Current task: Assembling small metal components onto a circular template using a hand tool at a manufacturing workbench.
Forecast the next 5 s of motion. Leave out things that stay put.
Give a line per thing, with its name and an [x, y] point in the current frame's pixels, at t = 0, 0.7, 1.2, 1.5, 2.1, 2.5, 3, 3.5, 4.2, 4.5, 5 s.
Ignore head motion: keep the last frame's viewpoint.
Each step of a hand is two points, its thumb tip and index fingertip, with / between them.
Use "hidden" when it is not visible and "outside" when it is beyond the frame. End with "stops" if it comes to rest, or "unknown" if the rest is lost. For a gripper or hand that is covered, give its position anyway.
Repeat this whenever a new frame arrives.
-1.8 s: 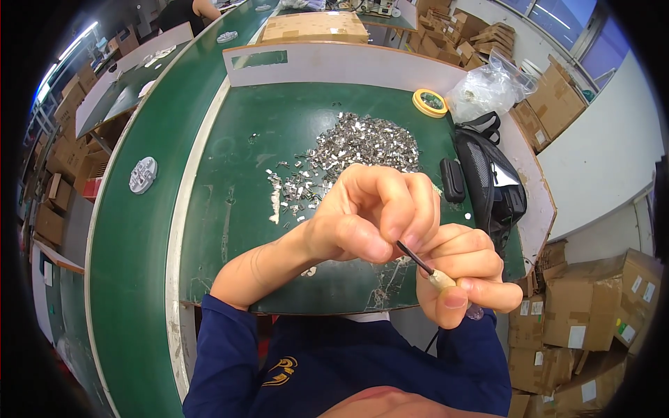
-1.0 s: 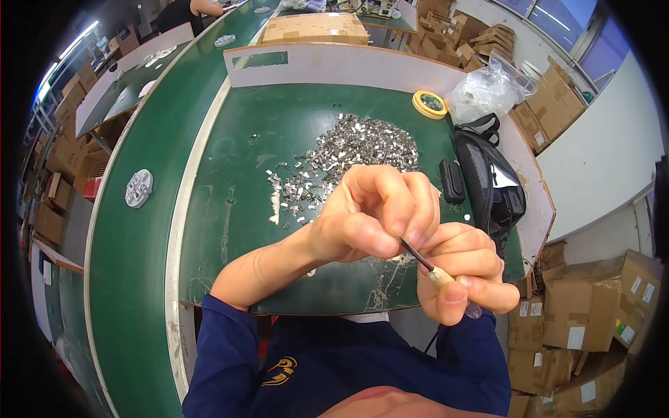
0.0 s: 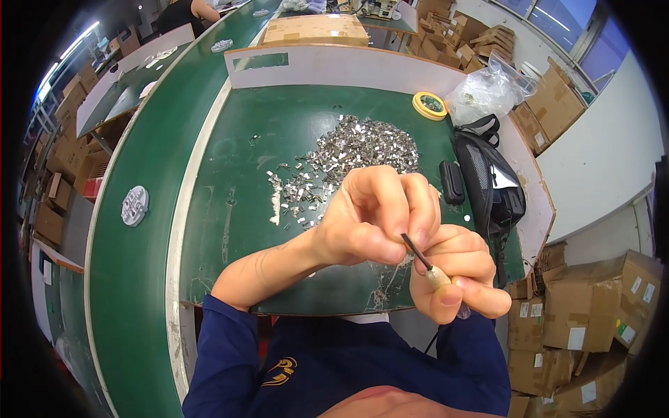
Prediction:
small screwdriver with translucent purple handle: [437, 278] [435, 283] [439, 271] [444, 290] [406, 185] [335, 208] [387, 231] [384, 260] [381, 259] [380, 259] [369, 279]
round white plastic socket plate: [135, 206] [135, 206] [135, 206] [135, 206] [131, 233] [238, 224] [323, 269] [324, 277] [319, 277] stops
small metal clip: hidden hidden hidden hidden hidden [323, 211] [353, 246] [343, 271] [341, 269] [341, 269] [335, 271]
left hand: [400, 266]/[385, 236] [400, 265]/[384, 237] [390, 242]/[375, 216] [339, 170]/[318, 174] [146, 230]/[116, 229] [244, 255]/[235, 187] [333, 303]/[329, 250] [330, 278]/[334, 270] [331, 277]/[335, 269] [332, 276]/[335, 269] [324, 277]/[323, 269]
right hand: [448, 304]/[463, 285] [437, 300]/[459, 291] [454, 294]/[465, 278] [455, 304]/[468, 285] [368, 170]/[355, 163] [331, 211]/[328, 204] [357, 246]/[354, 238] [354, 272]/[347, 265] [350, 269]/[344, 263] [351, 269]/[344, 263] [345, 270]/[342, 265]

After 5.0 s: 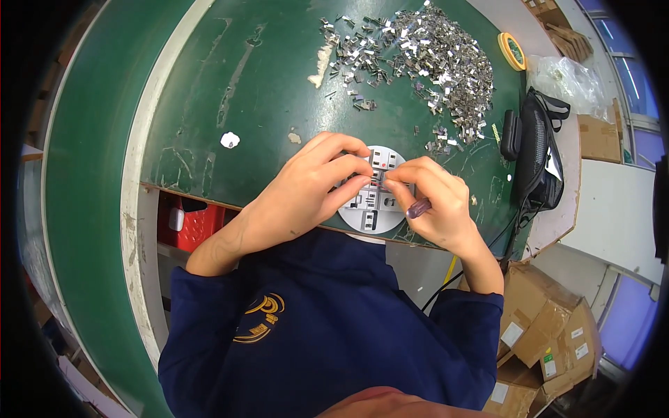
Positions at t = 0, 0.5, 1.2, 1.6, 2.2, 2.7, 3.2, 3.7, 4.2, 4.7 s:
small screwdriver with translucent purple handle: [419, 208] [384, 215] [470, 166] [447, 173] [479, 177] [439, 138] [454, 177] [446, 206] [439, 209] [424, 206]
small metal clip: hidden hidden hidden hidden hidden [417, 126] [404, 161] [388, 190] [385, 188] [378, 185]
left hand: [359, 183]/[365, 173] [359, 185]/[362, 174] [375, 229]/[376, 152] unknown
right hand: [389, 183]/[391, 177] [386, 188]/[386, 183] [480, 137]/[461, 184] [496, 143]/[442, 188] [529, 155]/[456, 185] [423, 134]/[425, 122] [410, 171]/[407, 158] [397, 194]/[398, 183] [392, 196]/[393, 186] [388, 191]/[388, 181]

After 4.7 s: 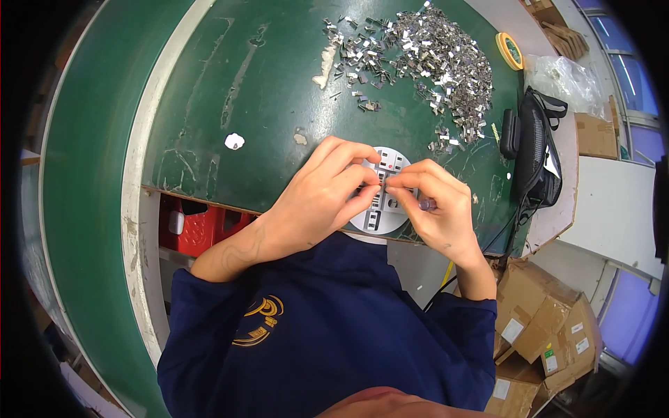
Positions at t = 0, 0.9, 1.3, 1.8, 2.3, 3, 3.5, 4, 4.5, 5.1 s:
small screwdriver with translucent purple handle: [429, 205] [410, 196] [396, 192] [478, 200] [446, 215] [474, 184] [458, 188] [441, 196] [445, 190] [484, 179]
round white plastic socket plate: [376, 190] [379, 188] [380, 187] [372, 190] [373, 187] [371, 190] [369, 196] [368, 191] [370, 194] [289, 159]
right hand: [393, 190]/[393, 180] [384, 192]/[387, 180] [386, 186]/[387, 181] [490, 199]/[461, 216] [487, 229]/[445, 224] [519, 183]/[462, 198] [502, 167]/[451, 194] [476, 179]/[429, 199] [493, 182]/[436, 205] [520, 163]/[470, 190]

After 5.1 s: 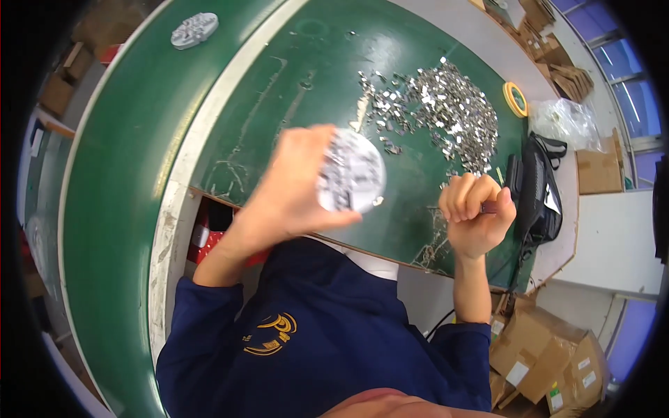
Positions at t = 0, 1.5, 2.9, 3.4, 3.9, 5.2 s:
small screwdriver with translucent purple handle: [483, 207] [439, 156] [440, 201] [439, 214] [448, 211] [405, 239]
round white plastic socket plate: [347, 172] [144, 162] stops
round white plastic socket plate: [194, 30] [344, 88] [391, 225] [386, 228] stops
small metal clip: hidden [413, 153] [405, 209] [408, 214] [408, 212] [387, 215]
left hand: [345, 209]/[333, 126] [339, 131]/[319, 47] [390, 218]/[399, 211] [371, 230]/[383, 223] [383, 224]/[393, 215] [373, 221]/[380, 211]
right hand: [511, 192]/[472, 218] [418, 155]/[420, 150] [412, 205]/[410, 203] [415, 215]/[411, 209] [418, 208]/[412, 205] [398, 226]/[395, 213]

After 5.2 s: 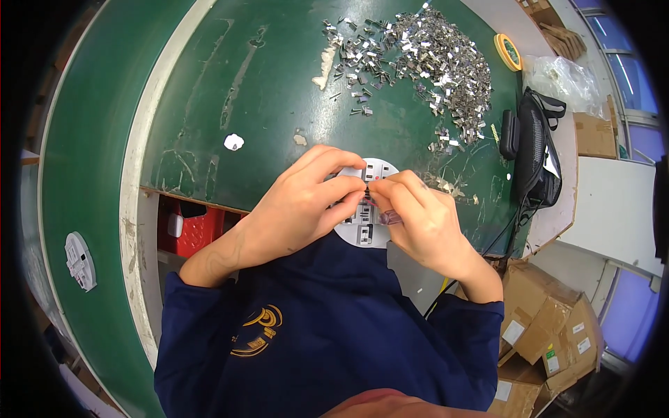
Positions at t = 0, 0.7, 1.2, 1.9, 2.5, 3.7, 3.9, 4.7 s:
small screwdriver with translucent purple handle: [392, 216] [388, 221] [454, 181] [425, 183] [402, 117] [451, 185] [454, 216] [411, 251]
small metal clip: hidden hidden hidden hidden [370, 108] [388, 165] [393, 182] [382, 194]
left hand: [352, 198]/[360, 186] [351, 195]/[359, 185] [365, 238]/[366, 159] [365, 247]/[364, 161] [366, 237]/[362, 150] [370, 176]/[381, 154] [377, 196]/[388, 173] [365, 198]/[373, 189]
right hand: [382, 201]/[377, 187] [377, 202]/[373, 189] [450, 156]/[440, 197] [443, 151]/[423, 202] [378, 114]/[381, 104] [389, 176]/[390, 163] [397, 187]/[400, 173] [390, 202]/[394, 198]

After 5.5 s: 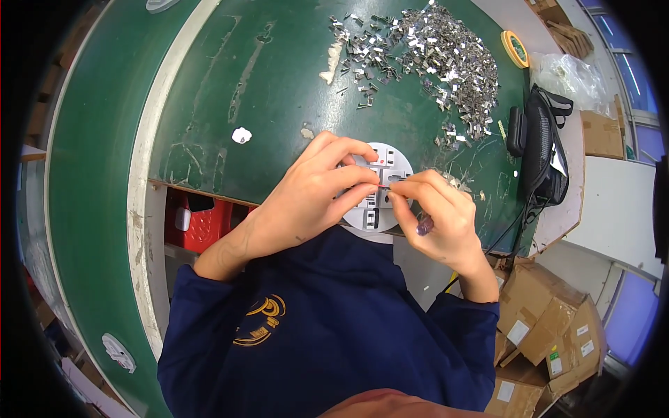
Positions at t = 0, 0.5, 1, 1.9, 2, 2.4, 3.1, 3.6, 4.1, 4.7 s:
small screwdriver with translucent purple handle: [424, 224] [403, 207] [402, 188] [443, 202] [435, 200] [458, 187] [444, 103] [387, 112] [486, 155] [471, 186]
round white plastic socket plate: [374, 187] [374, 188] [372, 191] [373, 190] [372, 188] [365, 187] [91, 171] stops
round white plastic socket plate: [163, 3] [163, 3] [163, 3] [163, 3] [163, 3] [163, 3] [127, 51] [184, 4] [386, 189] [373, 158]
small metal clip: [384, 187] [375, 182] [373, 179] hidden hidden hidden hidden hidden hidden hidden
small metal clip: hidden hidden hidden hidden hidden hidden hidden [360, 101] [429, 145] [416, 178]
left hand: [366, 191]/[372, 181] [359, 188]/[361, 178] [359, 189]/[366, 175] [370, 232]/[375, 142] [370, 232]/[377, 143] [358, 222]/[361, 132] [146, 53]/[100, 74] [207, 18]/[153, 1] [364, 226]/[405, 150] [355, 223]/[360, 149]
right hand: [397, 195]/[397, 188] [397, 191]/[390, 185] [403, 191]/[391, 181] [470, 176]/[443, 215] [454, 184]/[438, 215] [492, 175]/[465, 203] [410, 96]/[412, 105] [371, 109]/[369, 98] [432, 149]/[435, 143] [424, 181]/[422, 170]

